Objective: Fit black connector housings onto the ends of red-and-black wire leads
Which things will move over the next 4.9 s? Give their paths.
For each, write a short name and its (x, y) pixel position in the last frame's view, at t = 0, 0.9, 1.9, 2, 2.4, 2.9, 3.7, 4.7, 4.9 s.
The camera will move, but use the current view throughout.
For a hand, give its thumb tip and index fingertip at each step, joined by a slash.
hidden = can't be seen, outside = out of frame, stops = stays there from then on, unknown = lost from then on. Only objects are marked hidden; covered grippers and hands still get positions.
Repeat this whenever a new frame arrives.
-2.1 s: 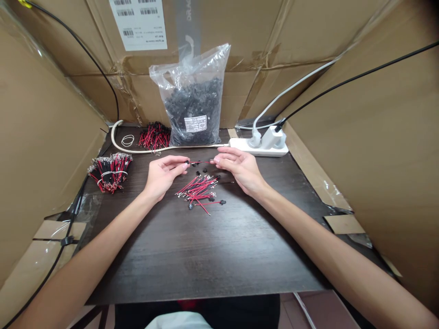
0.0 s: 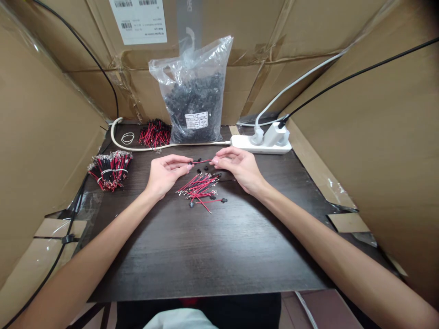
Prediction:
red-and-black wire lead: (203, 162) (207, 170) (207, 172) (207, 172) (206, 171) (205, 170) (204, 163) (202, 162) (205, 165)
black connector housing: (191, 163) (198, 170) (199, 170) (199, 170) (198, 169) (197, 171) (190, 165) (191, 163) (194, 165)
left hand: (195, 169)/(191, 161) (200, 172)/(198, 167) (200, 174)/(198, 170) (201, 175)/(198, 171) (200, 173)/(197, 167) (198, 174)/(195, 171) (193, 168)/(189, 167) (190, 167)/(195, 167) (193, 170)/(199, 171)
right hand: (212, 161)/(217, 156) (207, 170)/(206, 162) (206, 170)/(203, 154) (206, 170)/(203, 157) (203, 172)/(199, 170) (208, 168)/(205, 173) (224, 154)/(220, 160) (218, 160)/(210, 157) (213, 164)/(205, 161)

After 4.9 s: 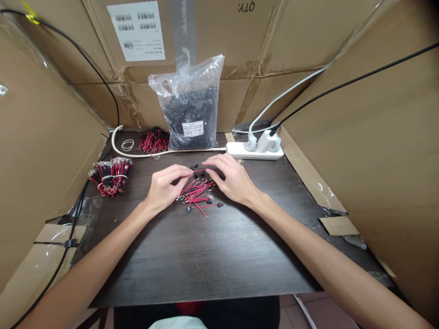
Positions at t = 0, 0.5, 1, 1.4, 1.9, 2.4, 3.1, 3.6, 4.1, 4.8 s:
right hand: (209, 170)/(201, 167) (206, 172)/(202, 173) (207, 169)/(205, 169) (209, 168)/(206, 170) (215, 167)/(211, 175) (211, 169)/(208, 170) (209, 174)/(205, 169) (213, 166)/(207, 168) (218, 165)/(207, 168) (213, 169)/(203, 172)

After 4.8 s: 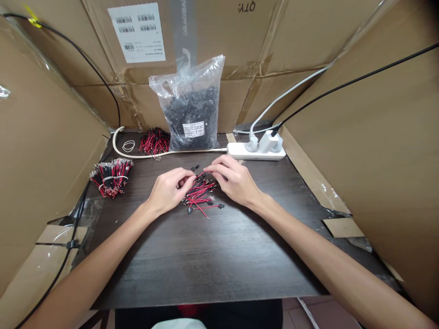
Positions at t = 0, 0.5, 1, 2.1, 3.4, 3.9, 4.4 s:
left hand: (194, 179)/(196, 179) (195, 181)/(197, 183) (192, 182)/(193, 185) (190, 183)/(195, 176) (147, 141)/(149, 144) (156, 148)/(154, 149) (154, 150)/(154, 152)
right hand: (214, 170)/(204, 173) (213, 172)/(203, 174) (214, 173)/(203, 177) (217, 165)/(210, 161) (211, 168)/(209, 173) stops

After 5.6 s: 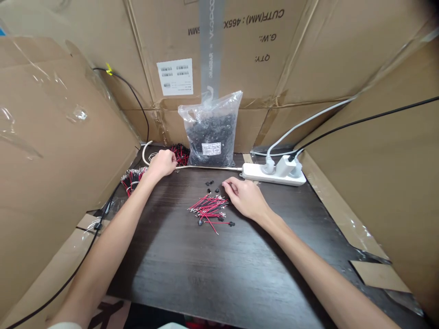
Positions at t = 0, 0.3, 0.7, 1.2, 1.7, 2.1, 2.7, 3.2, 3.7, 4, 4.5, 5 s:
left hand: (175, 164)/(176, 165) (174, 158)/(175, 161) (175, 151)/(174, 154) (178, 155)/(175, 159) (182, 153)/(177, 153) (184, 164)/(181, 161) (184, 162)/(176, 160) (186, 149)/(180, 153) (187, 155)/(180, 144) (187, 154)/(179, 144) (181, 148)/(175, 145) (181, 155)/(179, 142)

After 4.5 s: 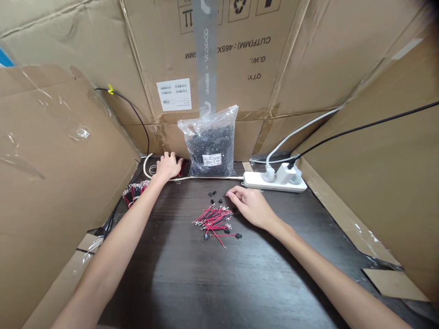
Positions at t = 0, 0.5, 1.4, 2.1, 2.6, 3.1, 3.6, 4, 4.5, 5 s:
left hand: (182, 159)/(176, 157) (183, 167)/(180, 154) (170, 159)/(167, 160) (176, 161)/(173, 162) (173, 155)/(170, 158) (170, 157)/(170, 156) (173, 150)/(173, 153) (172, 161)/(173, 164) (177, 156)/(176, 154) (178, 161)/(177, 159)

